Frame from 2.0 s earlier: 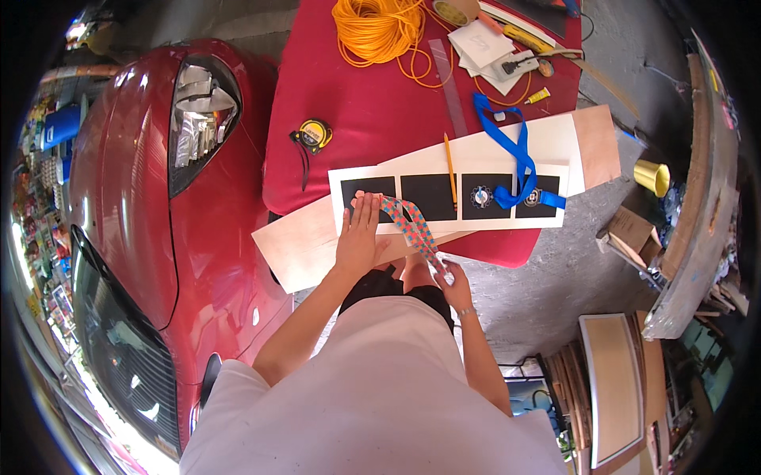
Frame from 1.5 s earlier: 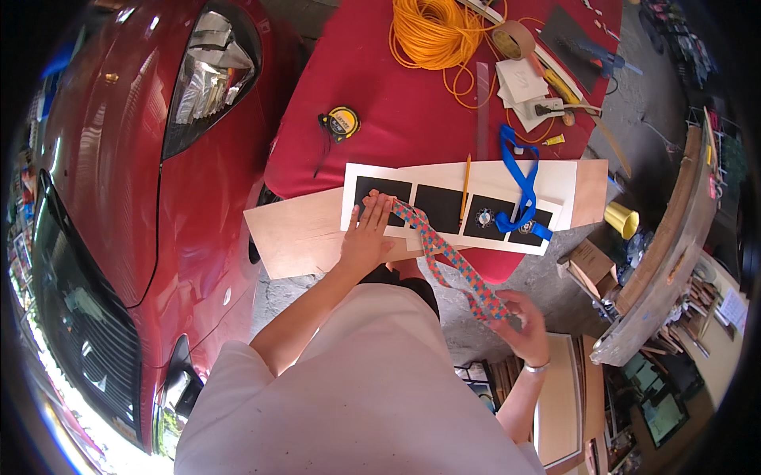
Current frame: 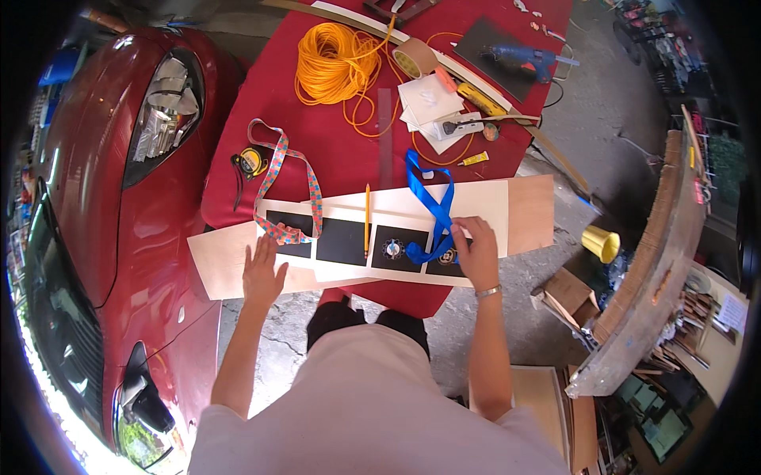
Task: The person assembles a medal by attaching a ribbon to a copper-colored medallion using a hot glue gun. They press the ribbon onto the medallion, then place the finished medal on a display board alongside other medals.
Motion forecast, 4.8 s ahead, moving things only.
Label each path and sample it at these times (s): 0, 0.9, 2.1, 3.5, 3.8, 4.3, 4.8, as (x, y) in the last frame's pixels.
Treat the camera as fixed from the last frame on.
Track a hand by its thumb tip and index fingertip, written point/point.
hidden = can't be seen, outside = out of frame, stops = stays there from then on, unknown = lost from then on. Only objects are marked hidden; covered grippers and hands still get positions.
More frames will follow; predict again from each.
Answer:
small piece of clear tape: hidden hidden (352, 140) (499, 259) (501, 283) (550, 260) hidden
left hand: (285, 265)/(273, 241) (417, 105)/(415, 100) (350, 133)/(350, 137) (487, 263)/(491, 268) (491, 284)/(492, 283) (535, 267)/(530, 264) (437, 110)/(433, 116)
right hand: (456, 227)/(457, 223) (487, 250)/(486, 247) (464, 285)/(465, 280) (512, 253)/(513, 254) (511, 283)/(509, 280) (566, 252)/(562, 250) (582, 61)/(577, 60)

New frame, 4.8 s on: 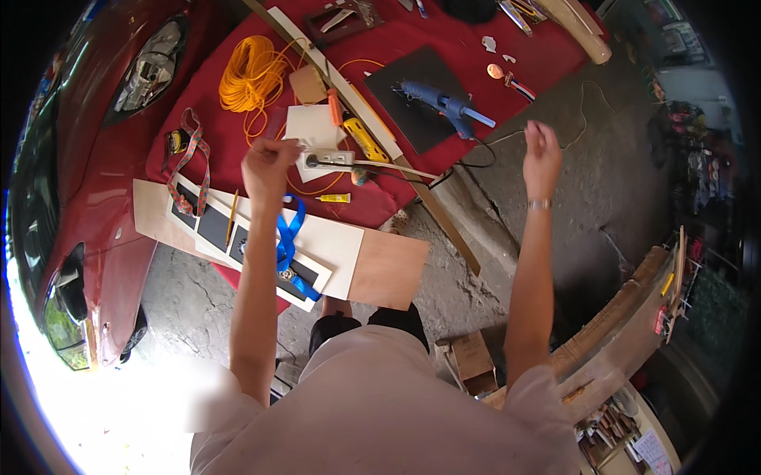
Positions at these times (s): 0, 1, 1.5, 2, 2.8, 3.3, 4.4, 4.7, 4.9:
copper medal with red, white and blue ribbon: (497, 72) (496, 81) (571, 201) (475, 409) (425, 455) (510, 433) (463, 445) (398, 464) (351, 462)
left hand: (289, 144)/(288, 148) (347, 232)/(348, 228) (500, 245)/(498, 210) (465, 401)/(476, 377) (429, 440)/(431, 433) (503, 425)/(499, 423) (458, 438)/(457, 431) (394, 452)/(396, 445) (352, 456)/(357, 449)
right hand: (528, 125)/(528, 123) (492, 81)/(499, 74) (571, 192)/(575, 183) (516, 392)/(541, 388) (425, 441)/(433, 455) (513, 420)/(520, 429) (467, 431)/(468, 427) (400, 454)/(393, 452) (362, 452)/(353, 449)

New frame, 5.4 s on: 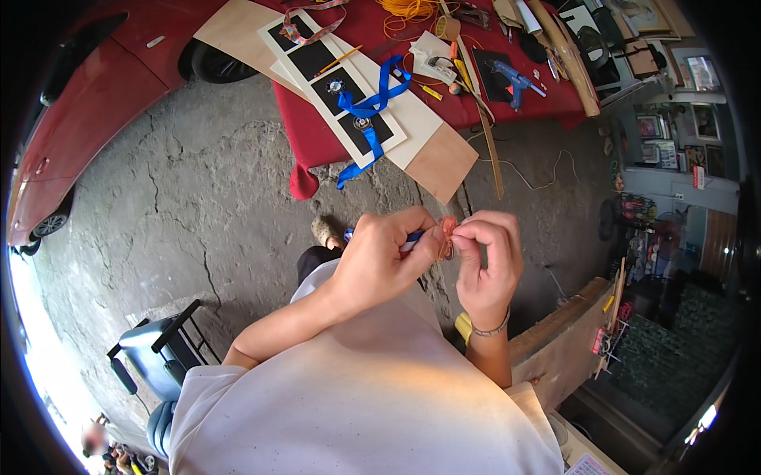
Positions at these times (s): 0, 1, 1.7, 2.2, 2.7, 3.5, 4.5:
copper medal with red, white and blue ribbon: (446, 235) (460, 218) (535, 205) (547, 207) (534, 210) (527, 209) (484, 199)
left hand: (440, 233)/(432, 238) (445, 205)/(445, 229) (532, 207)/(524, 195) (541, 212)/(538, 205) (525, 222)/(527, 209) (517, 219)/(521, 203) (469, 212)/(477, 196)
right hand: (453, 231)/(463, 226) (619, 212)/(615, 212) (533, 205)/(547, 189) (535, 222)/(552, 183) (534, 207)/(531, 186) (534, 209)/(531, 205) (484, 203)/(484, 201)

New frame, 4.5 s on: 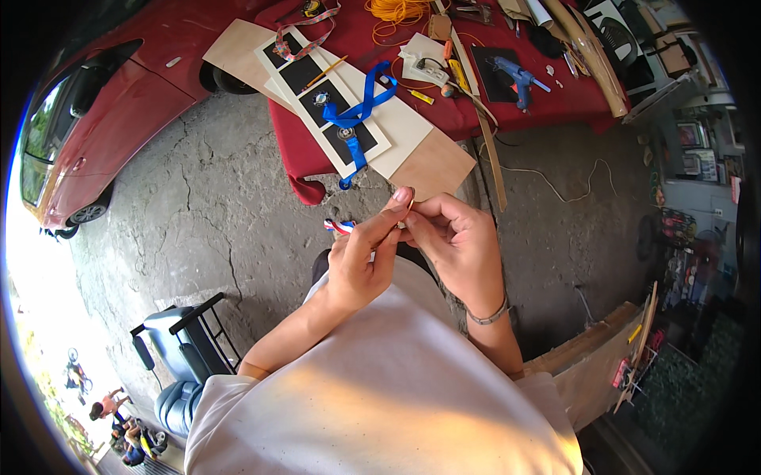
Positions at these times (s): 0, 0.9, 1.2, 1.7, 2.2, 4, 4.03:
copper medal with red, white and blue ribbon: (407, 211) (418, 223) (442, 236) (452, 245) (454, 254) (447, 243) (449, 243)
left hand: (391, 226)/(392, 208) (396, 210)/(414, 194) (424, 225)/(434, 215) (447, 259)/(445, 243) (443, 272)/(455, 232) (441, 257)/(446, 222) (442, 255)/(447, 221)
right hand: (405, 216)/(408, 214) (457, 239)/(457, 241) (479, 242)/(477, 242) (466, 258)/(469, 258) (513, 241)/(512, 241) (460, 261)/(462, 246) (461, 261)/(462, 246)

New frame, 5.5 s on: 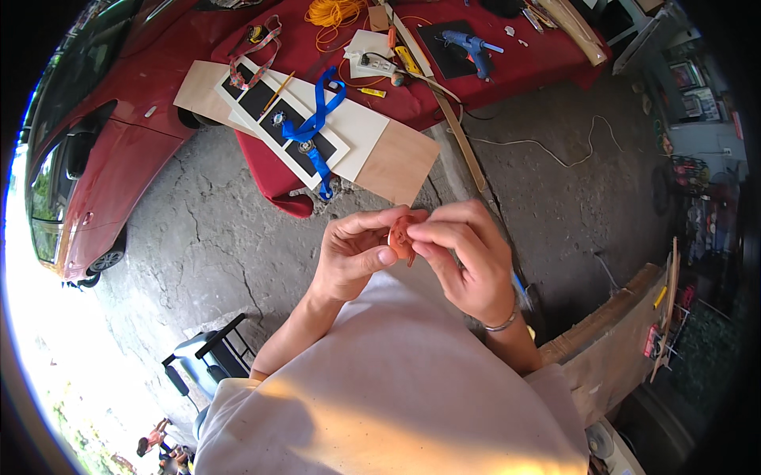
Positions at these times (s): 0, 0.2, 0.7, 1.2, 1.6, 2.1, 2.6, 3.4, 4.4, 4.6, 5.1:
copper medal with red, white and blue ribbon: (401, 239) (391, 250) (360, 270) (340, 279) (329, 273) (325, 266) (318, 252) (306, 248) (327, 252) (322, 262) (328, 257)
left hand: (391, 258)/(401, 209) (384, 265)/(391, 217) (354, 287)/(363, 240) (344, 301)/(346, 264) (335, 290)/(333, 253) (331, 280)/(324, 251) (322, 281)/(314, 232) (302, 280)/(293, 228) (328, 282)/(323, 232) (314, 291)/(317, 240) (319, 288)/(322, 234)
right hand: (415, 242)/(415, 228) (398, 238)/(401, 230) (369, 270)/(366, 264) (351, 285)/(342, 279) (340, 277)/(333, 271) (336, 273)/(334, 270) (331, 263)/(330, 254) (422, 245)/(423, 254) (351, 248)/(341, 241) (436, 219)/(433, 221) (398, 252)/(397, 236)

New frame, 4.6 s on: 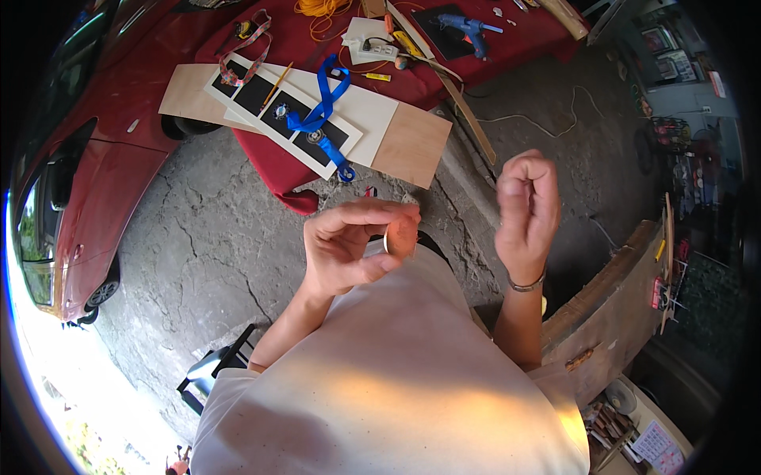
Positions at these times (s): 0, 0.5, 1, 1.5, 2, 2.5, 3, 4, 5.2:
copper medal with red, white and blue ribbon: (401, 236) (408, 230) (428, 237) (465, 215) (509, 194) (525, 175) (523, 174) (387, 171) (312, 223)
left hand: (394, 270)/(394, 213) (399, 265)/(400, 206) (430, 271)/(428, 219) (467, 246)/(467, 195) (502, 219)/(505, 192) (520, 197)/(519, 172) (516, 194)/(522, 164) (382, 228)/(368, 181) (297, 233)/(300, 209)
right hand: (505, 181)/(503, 182) (473, 216)/(477, 199) (435, 236)/(441, 226) (467, 216)/(477, 198) (521, 193)/(525, 179) (536, 174)/(541, 164) (530, 170)/(535, 160) (389, 188)/(392, 175) (332, 223)/(328, 221)

